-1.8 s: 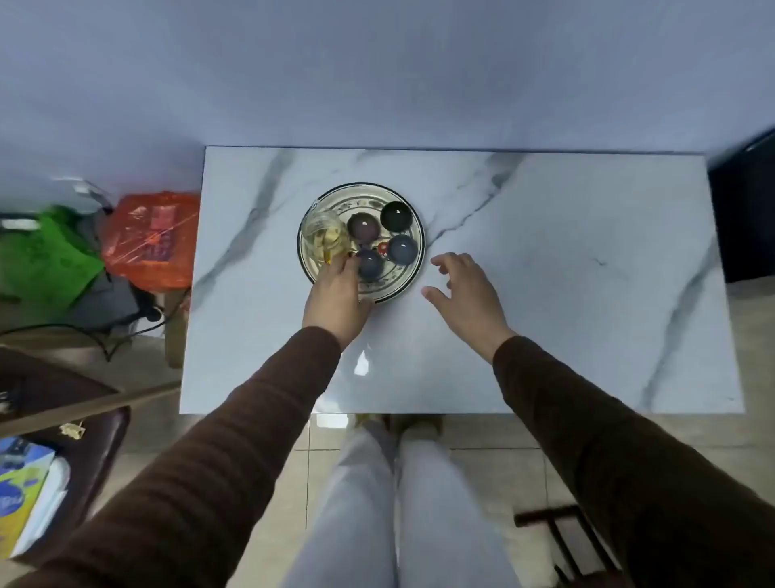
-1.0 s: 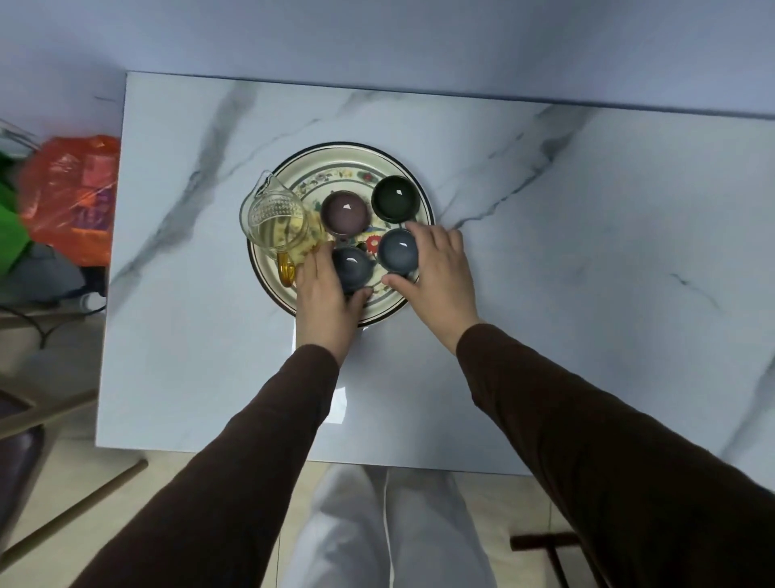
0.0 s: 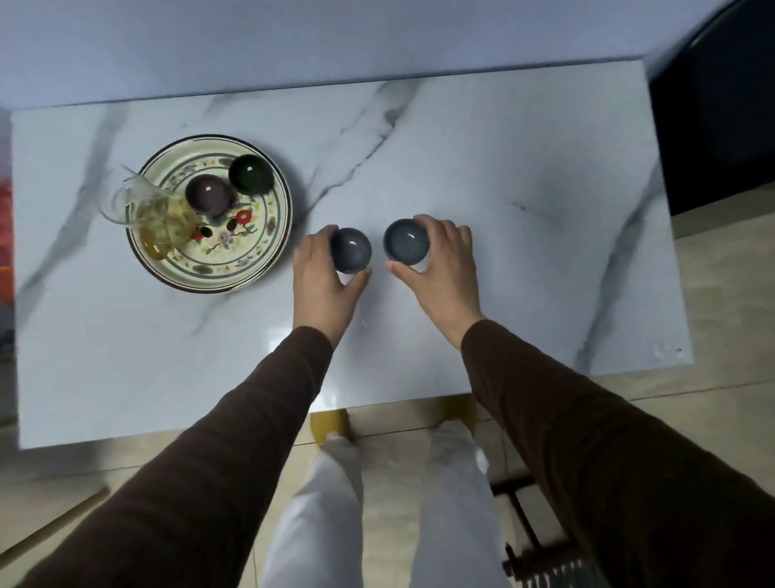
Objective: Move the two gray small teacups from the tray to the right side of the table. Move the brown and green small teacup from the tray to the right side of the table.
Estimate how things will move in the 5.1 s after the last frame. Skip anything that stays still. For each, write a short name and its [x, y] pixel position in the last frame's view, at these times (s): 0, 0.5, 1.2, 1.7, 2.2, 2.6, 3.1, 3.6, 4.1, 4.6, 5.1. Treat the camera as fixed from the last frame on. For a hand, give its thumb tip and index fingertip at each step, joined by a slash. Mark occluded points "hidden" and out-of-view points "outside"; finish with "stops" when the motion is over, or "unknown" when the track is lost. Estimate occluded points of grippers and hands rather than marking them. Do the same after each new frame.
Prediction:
small dark gray teacup: [350, 250] [486, 231] [511, 208] stops
small blue-gray teacup: [406, 241] [555, 230] [565, 201] stops
small brown teacup: [208, 195] [208, 195] [208, 195] [208, 195] [208, 195] [208, 195] [208, 195] [208, 195] [208, 195] [212, 183] [225, 187]
small dark green teacup: [251, 175] [251, 175] [251, 175] [251, 175] [251, 175] [251, 175] [251, 175] [246, 176] [251, 171] [259, 161] [291, 172]
left hand: [368, 269]/[337, 231] [498, 248]/[477, 211] [518, 225]/[506, 194] [519, 230]/[502, 189] [441, 250]/[425, 215] [303, 281]/[273, 241] [252, 250]/[211, 223] [243, 228]/[185, 210] [239, 213]/[187, 204] [237, 185]/[178, 191] [247, 194]/[199, 185]
right hand: [388, 261]/[417, 222] [535, 245]/[563, 214] [550, 213]/[573, 188] [551, 215]/[582, 181] [511, 232]/[518, 201] [375, 260]/[384, 226] [286, 222]/[295, 188] [248, 203]/[246, 156] [248, 196]/[247, 151] [251, 187]/[259, 141] [279, 197]/[294, 154]

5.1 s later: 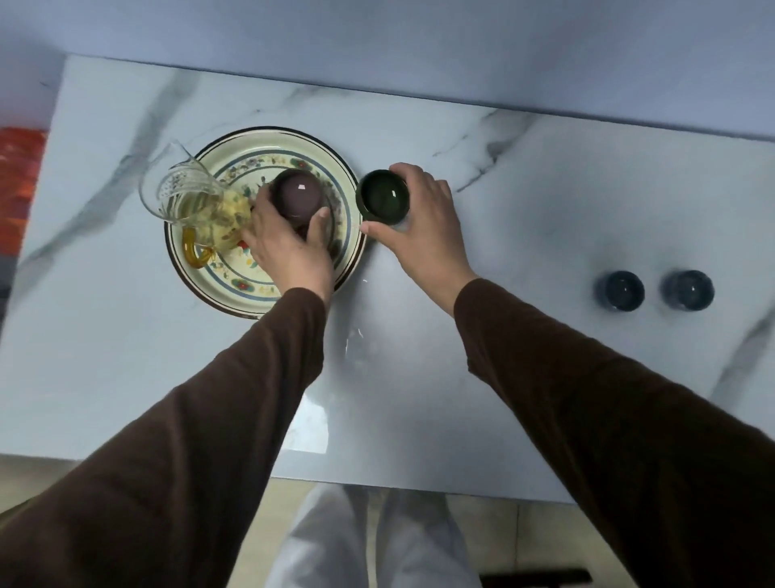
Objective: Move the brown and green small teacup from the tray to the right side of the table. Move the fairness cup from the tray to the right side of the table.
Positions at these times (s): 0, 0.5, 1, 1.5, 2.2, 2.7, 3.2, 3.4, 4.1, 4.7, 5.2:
small brown teacup: [297, 195] [428, 255] [596, 352] [637, 366] [625, 354] stops
small dark green teacup: [383, 196] [519, 275] [679, 362] [711, 364] [687, 351] stops
glass fairness cup with amber handle: [194, 200] [194, 200] [194, 200] [194, 200] [194, 200] [194, 200] [194, 200] [194, 200] [194, 200] [194, 200] [218, 208]
left hand: [320, 209]/[266, 187] [445, 282]/[402, 236] [612, 382]/[574, 334] [653, 391]/[622, 347] [640, 376]/[610, 336] [643, 389]/[610, 339] [577, 431]/[552, 388] [470, 455]/[447, 408] [227, 386]/[215, 346] [155, 281]/[148, 240] [167, 275]/[158, 233]
right hand: [363, 224]/[391, 175] [491, 296]/[533, 253] [656, 383]/[693, 339] [689, 381]/[721, 345] [672, 371]/[698, 334] [679, 379]/[716, 330] [654, 417]/[665, 372] [550, 445]/[558, 394] [322, 356]/[333, 310] [175, 252]/[203, 239] [211, 247]/[191, 257]

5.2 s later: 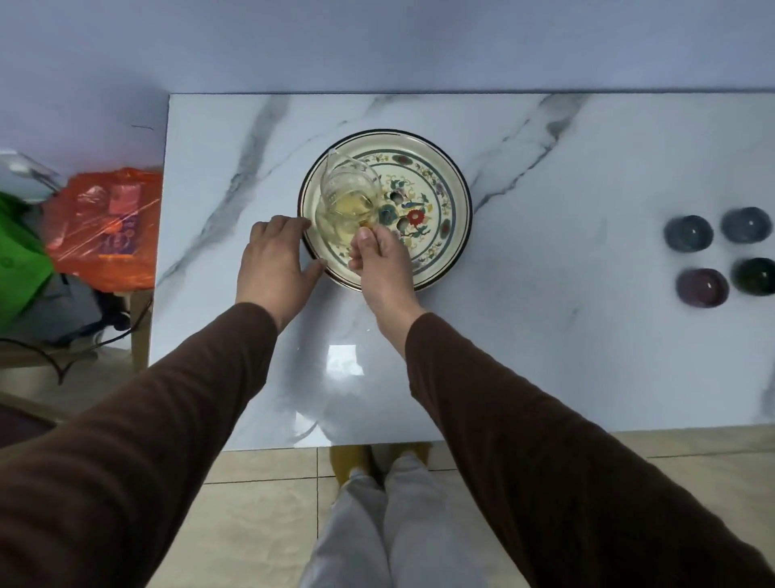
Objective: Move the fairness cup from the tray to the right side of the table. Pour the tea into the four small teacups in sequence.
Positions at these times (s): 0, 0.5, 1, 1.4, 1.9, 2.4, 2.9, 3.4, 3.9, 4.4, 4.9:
glass fairness cup with amber handle: [350, 201] [567, 275] [736, 313] outside outside outside outside outside outside outside [774, 205]
left hand: [321, 262]/[307, 228] [497, 319]/[485, 279] [654, 350]/[643, 308] [717, 322]/[701, 283] [774, 289]/[752, 249] [742, 254]/[722, 216] [699, 257]/[684, 215] [693, 252]/[678, 211] [700, 253]/[677, 216] [699, 254]/[683, 223] [698, 253]/[684, 223]
right hand: [364, 230]/[350, 240] [605, 317]/[589, 336] outside/[758, 367] outside outside outside outside outside outside outside outside

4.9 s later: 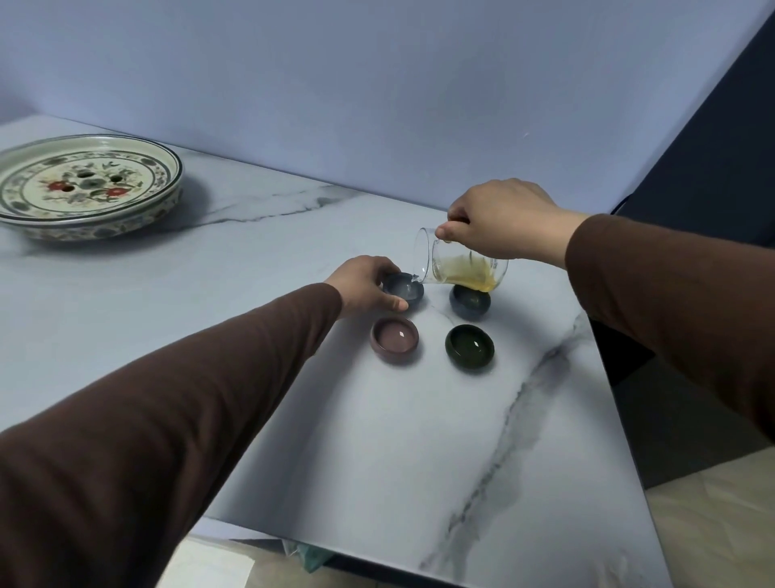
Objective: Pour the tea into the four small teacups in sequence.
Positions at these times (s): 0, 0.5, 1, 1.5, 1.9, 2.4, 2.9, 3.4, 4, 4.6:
glass fairness cup with amber handle: [463, 259] [460, 253] [459, 250] [476, 278] [484, 304] [470, 307] [463, 304] [460, 296] [459, 292] [466, 292]
left hand: [405, 307]/[400, 279] [405, 307]/[399, 279] [406, 307]/[398, 277] [398, 302]/[383, 262] [396, 354]/[380, 307] [398, 359]/[388, 318] stops
right hand: [435, 222]/[465, 237] [429, 216]/[467, 228] [432, 212]/[467, 229] [492, 229]/[498, 261] [481, 260]/[531, 285] [447, 272]/[499, 287] [426, 281]/[486, 281] [421, 275]/[482, 270] [420, 272]/[479, 264] [430, 268]/[493, 269]

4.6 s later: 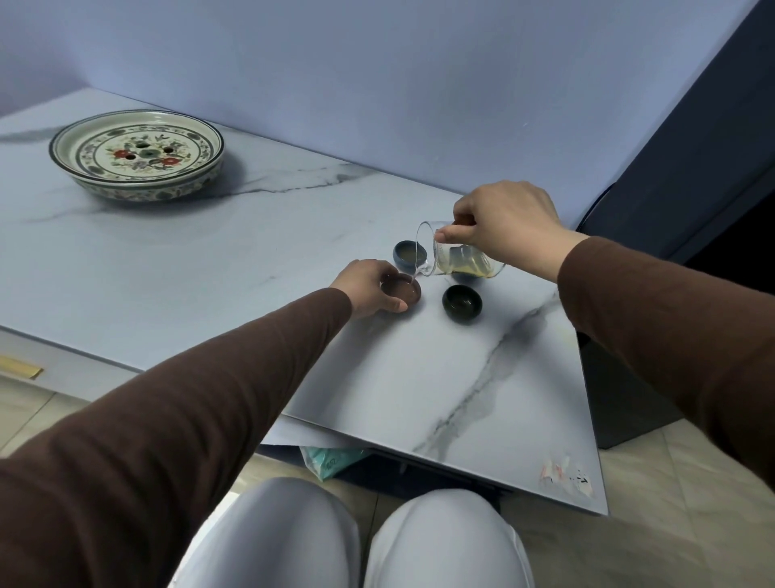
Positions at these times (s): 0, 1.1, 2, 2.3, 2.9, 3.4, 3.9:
glass fairness cup with amber handle: [459, 250] [532, 247] [516, 235] [514, 229] [512, 224] [524, 246] [540, 265]
left hand: [404, 306]/[397, 277] [466, 275]/[460, 240] [470, 276]/[465, 251] [470, 276]/[464, 252] [470, 276]/[464, 252] [472, 276]/[465, 252] [464, 296]/[461, 266]
right hand: [432, 230]/[480, 232] [521, 219]/[556, 237] [492, 220]/[532, 218] [489, 214]/[529, 212] [487, 211]/[526, 208] [515, 216]/[549, 235] [533, 237]/[571, 259]

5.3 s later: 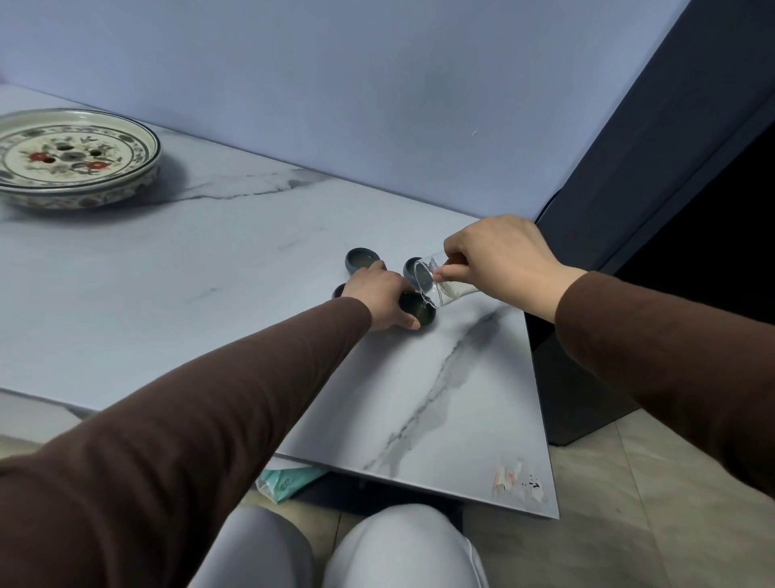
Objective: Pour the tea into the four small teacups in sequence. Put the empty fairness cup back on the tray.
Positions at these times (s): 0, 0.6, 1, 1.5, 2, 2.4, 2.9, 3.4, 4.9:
glass fairness cup with amber handle: [451, 278] [445, 275] [445, 277] [447, 279] [474, 294] [476, 297] [397, 256] [326, 210] outside
left hand: [420, 323]/[412, 295] [421, 324]/[412, 294] [420, 323]/[412, 298] [421, 323]/[413, 296] [421, 323]/[411, 298] [416, 318]/[406, 279] [315, 276]/[314, 259] [276, 248]/[275, 240] outside
right hand: [433, 268]/[473, 262] [427, 269]/[457, 263] [425, 272]/[453, 266] [429, 274]/[461, 269] [459, 268]/[500, 285] [476, 258]/[497, 292] [412, 215]/[424, 246] [348, 186]/[359, 216] [37, 37]/[15, 50]

